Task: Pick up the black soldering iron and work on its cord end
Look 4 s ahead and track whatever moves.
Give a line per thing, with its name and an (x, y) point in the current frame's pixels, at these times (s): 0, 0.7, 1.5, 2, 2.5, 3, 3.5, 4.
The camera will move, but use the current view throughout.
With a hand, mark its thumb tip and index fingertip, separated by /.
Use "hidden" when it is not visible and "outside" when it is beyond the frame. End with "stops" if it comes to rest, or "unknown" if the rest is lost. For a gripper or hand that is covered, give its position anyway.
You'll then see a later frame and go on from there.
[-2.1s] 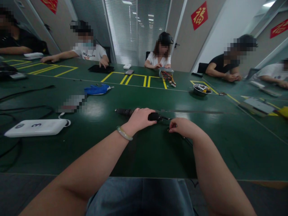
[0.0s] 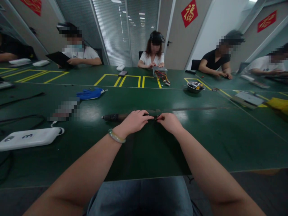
left hand: (148, 121)/(154, 118) (148, 121)/(154, 117) (148, 122)/(154, 118) (148, 121)/(155, 117) (148, 121)/(155, 117) (148, 121)/(154, 118) (148, 121)/(155, 113) (154, 140)/(155, 143)
right hand: (159, 121)/(157, 120) (157, 119)/(155, 118) (157, 120)/(156, 120) (157, 121)/(156, 121) (159, 120)/(157, 120) (158, 119)/(156, 114) (157, 120)/(155, 116) (156, 120)/(155, 117)

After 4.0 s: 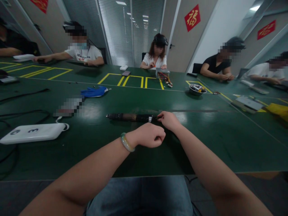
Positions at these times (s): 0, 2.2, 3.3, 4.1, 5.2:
black corded soldering iron: (134, 118) (225, 122) (131, 115) (134, 115) (134, 115)
left hand: (159, 139)/(159, 142) (165, 140)/(153, 141) (152, 111)/(156, 107) (153, 119)/(153, 111) (153, 120)/(157, 117)
right hand: (159, 120)/(158, 118) (237, 128)/(247, 130) (145, 119)/(143, 112) (169, 116)/(171, 117) (162, 121)/(162, 120)

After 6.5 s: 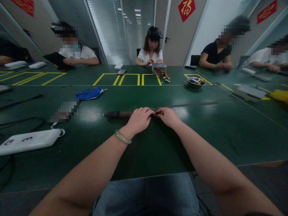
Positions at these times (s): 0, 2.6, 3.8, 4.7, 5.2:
black corded soldering iron: (131, 114) (198, 107) (135, 112) (132, 113) (133, 113)
left hand: (150, 117)/(155, 113) (157, 130)/(162, 133) (150, 111)/(148, 104) (147, 116)/(147, 109) (152, 117)/(155, 112)
right hand: (157, 115)/(156, 114) (212, 108)/(209, 107) (169, 123)/(171, 118) (162, 116)/(161, 115) (162, 116)/(162, 115)

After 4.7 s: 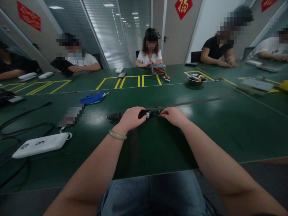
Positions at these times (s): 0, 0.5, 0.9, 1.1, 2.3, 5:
left hand: (147, 116)/(147, 110) (152, 116)/(155, 112) (152, 117)/(155, 112) (152, 116)/(155, 112) (151, 118)/(156, 114) (155, 132)/(158, 137)

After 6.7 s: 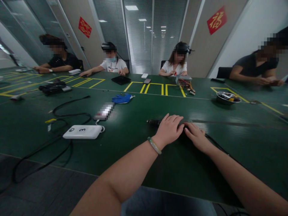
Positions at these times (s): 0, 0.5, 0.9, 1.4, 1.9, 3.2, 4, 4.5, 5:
black corded soldering iron: (172, 125) (168, 129) (167, 128) (166, 128) stops
left hand: (183, 125)/(185, 118) (187, 133)/(184, 121) (185, 131)/(184, 123) (184, 132)/(183, 124) (186, 135)/(184, 126) (186, 133)/(190, 130) (194, 157)/(197, 159) unknown
right hand: (185, 129)/(182, 125) (200, 140)/(199, 134) (203, 140)/(204, 142) (210, 123)/(211, 123) (201, 124)/(202, 123) (192, 134)/(192, 134) stops

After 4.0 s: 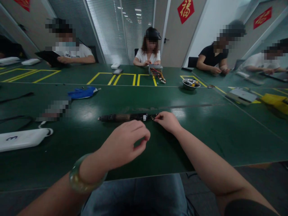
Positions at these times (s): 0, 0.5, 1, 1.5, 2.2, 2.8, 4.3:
black corded soldering iron: (127, 118) (128, 117) (129, 118) (129, 118) (122, 120) stops
right hand: (156, 120)/(156, 120) (157, 119)/(157, 119) (156, 119)/(156, 119) (157, 118)/(157, 118) (151, 124)/(151, 124) (151, 124)/(151, 124) (151, 122)/(149, 120)

